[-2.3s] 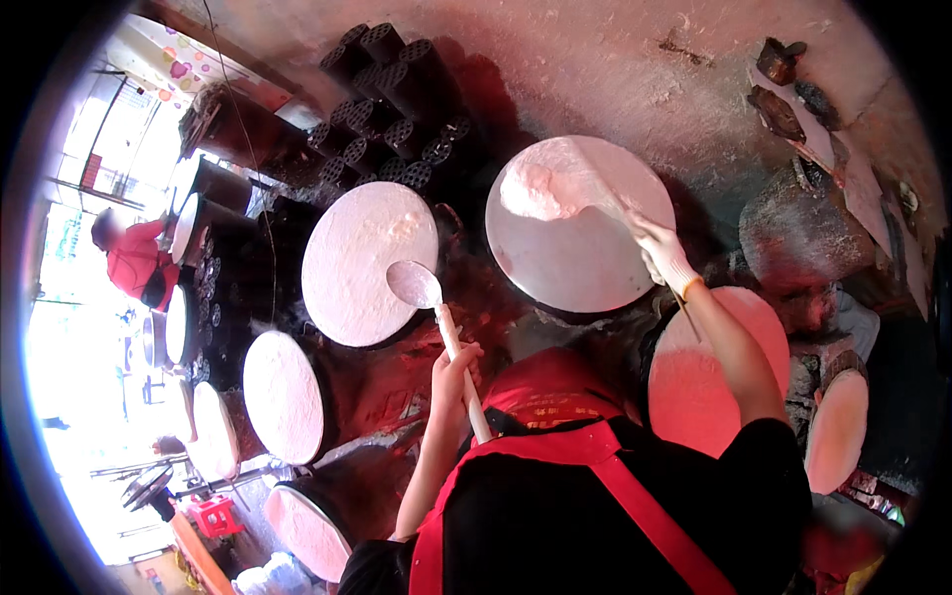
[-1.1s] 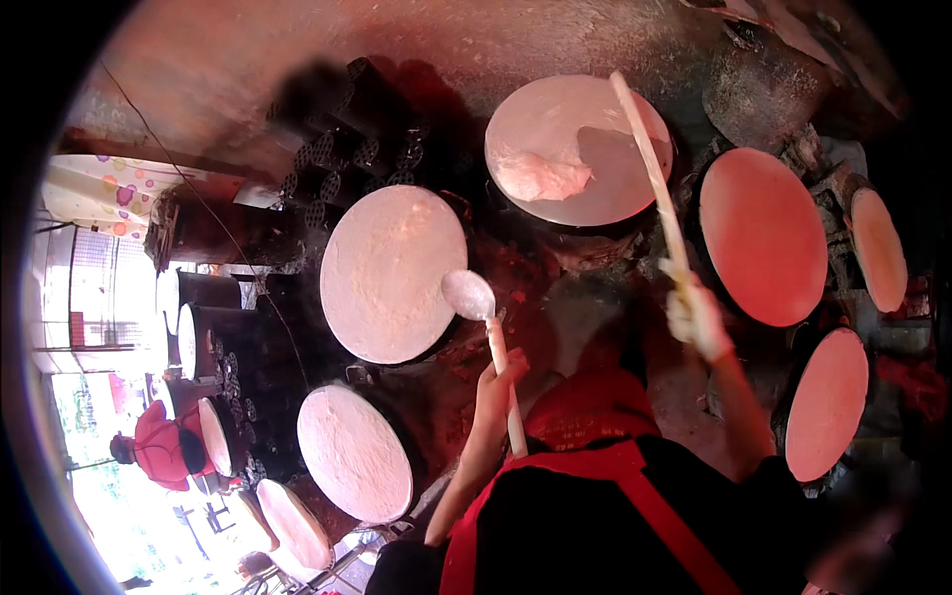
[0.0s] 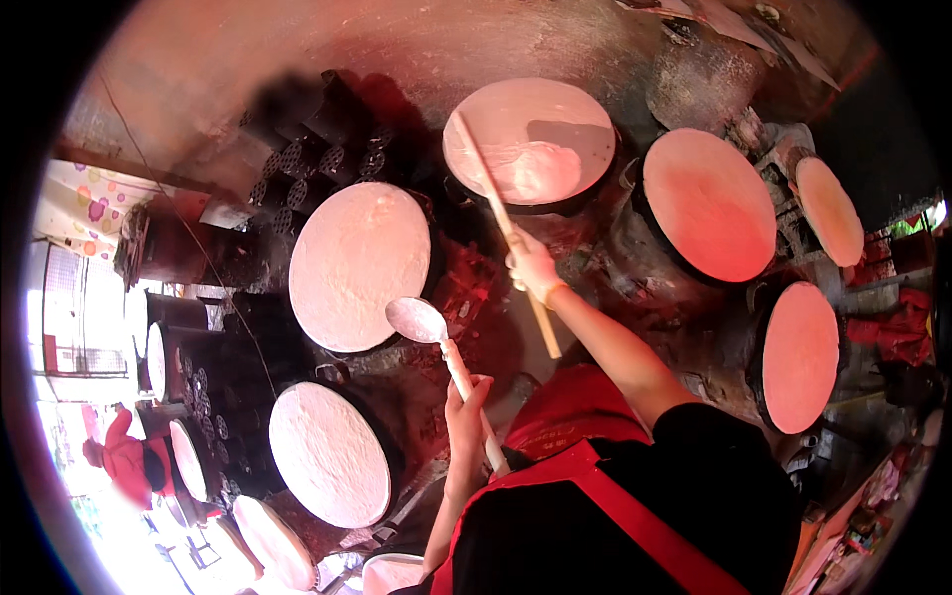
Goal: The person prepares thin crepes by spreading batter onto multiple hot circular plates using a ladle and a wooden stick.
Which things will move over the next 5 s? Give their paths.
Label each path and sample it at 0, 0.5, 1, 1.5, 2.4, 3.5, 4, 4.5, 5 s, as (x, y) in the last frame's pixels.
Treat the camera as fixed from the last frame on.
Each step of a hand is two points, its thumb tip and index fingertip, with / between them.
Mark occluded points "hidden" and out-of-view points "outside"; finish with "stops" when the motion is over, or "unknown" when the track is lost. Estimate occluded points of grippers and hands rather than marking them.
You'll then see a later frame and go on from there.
metal ladle with pale handle: (452, 360) (511, 311) (525, 288) (512, 269) (535, 189) (569, 530) outside outside outside
long wooden stick: (506, 231) (580, 213) (614, 199) (604, 203) (565, 217) (443, 383) outside outside (214, 477)
large thin cooked crepe: (393, 574) (393, 574) (393, 574) (393, 574) (393, 574) (393, 574) (393, 574) outside (258, 546)
left hand: (485, 381)/(483, 379) (543, 333)/(538, 323) (551, 302)/(551, 306) (532, 281)/(529, 283) (540, 182)/(539, 186) (572, 521)/(572, 517) outside outside outside
right hand: (513, 235)/(507, 223) (602, 226)/(589, 215) (602, 180)/(596, 164) (607, 203)/(606, 186) (583, 231)/(572, 224) (487, 372)/(482, 373) outside outside (219, 491)/(224, 489)

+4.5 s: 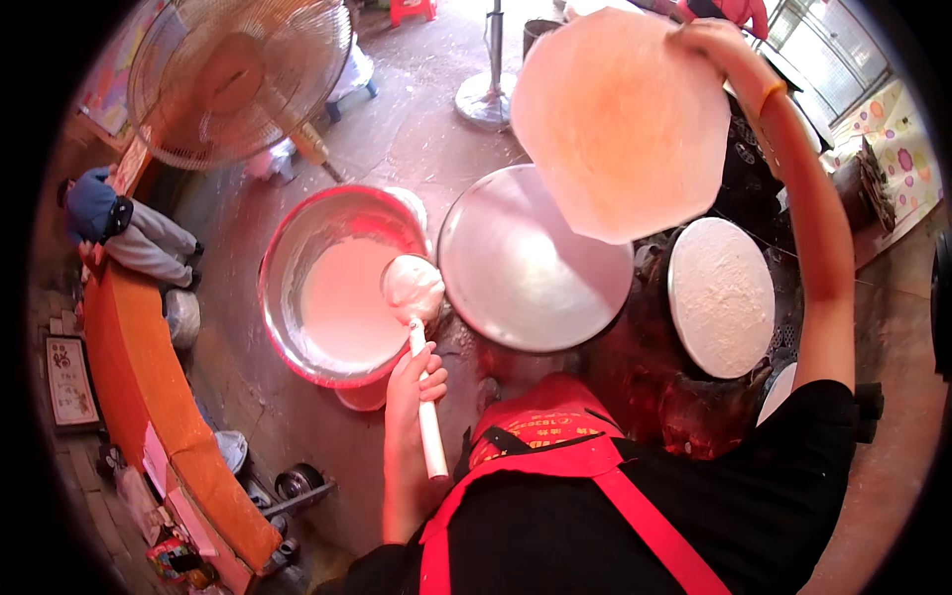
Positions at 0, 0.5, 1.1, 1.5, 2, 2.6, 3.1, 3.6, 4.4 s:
metal ladle with pale handle: (418, 342) (488, 307) (568, 285) (577, 251) (541, 194) (422, 367) (431, 408) (463, 446) (457, 490)
long wooden stick: (744, 104) (729, 130) (726, 175) (668, 281) (600, 312) (565, 309) (582, 311) (593, 311) (595, 311)
large thin cooked crepe: (622, 125) (651, 94) (677, 122) stops
left hand: (425, 348)/(432, 344) (489, 317)/(501, 307) (578, 301)/(576, 292) (573, 262)/(566, 260) (527, 206)/(524, 204) (439, 374)/(435, 385) (451, 407)/(453, 415) (480, 440)/(482, 439) (473, 478)/(475, 477)
right hand: (679, 34)/(678, 44) (715, 119)/(715, 126) (718, 167)/(719, 171) (674, 319)/(666, 302) (599, 320)/(606, 301) (570, 299)/(573, 282) (591, 319)/(584, 301) (612, 316)/(594, 303) (635, 320)/(613, 311)

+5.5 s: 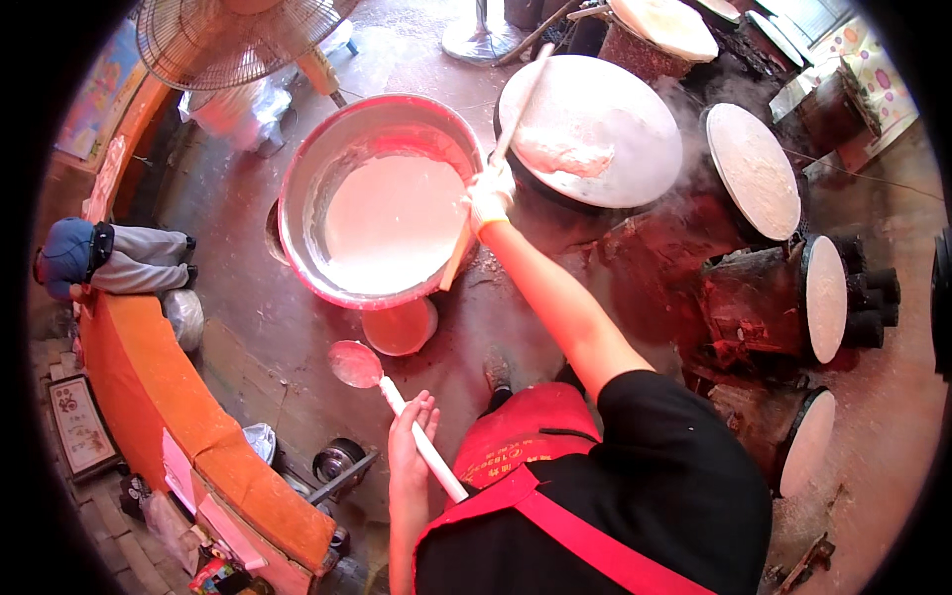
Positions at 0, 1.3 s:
metal ladle with pale handle: (397, 405) (537, 299)
long wooden stick: (497, 164) (661, 213)
left hand: (415, 402)/(420, 401) (560, 299)/(560, 295)
right hand: (505, 159)/(489, 169) (680, 229)/(666, 227)

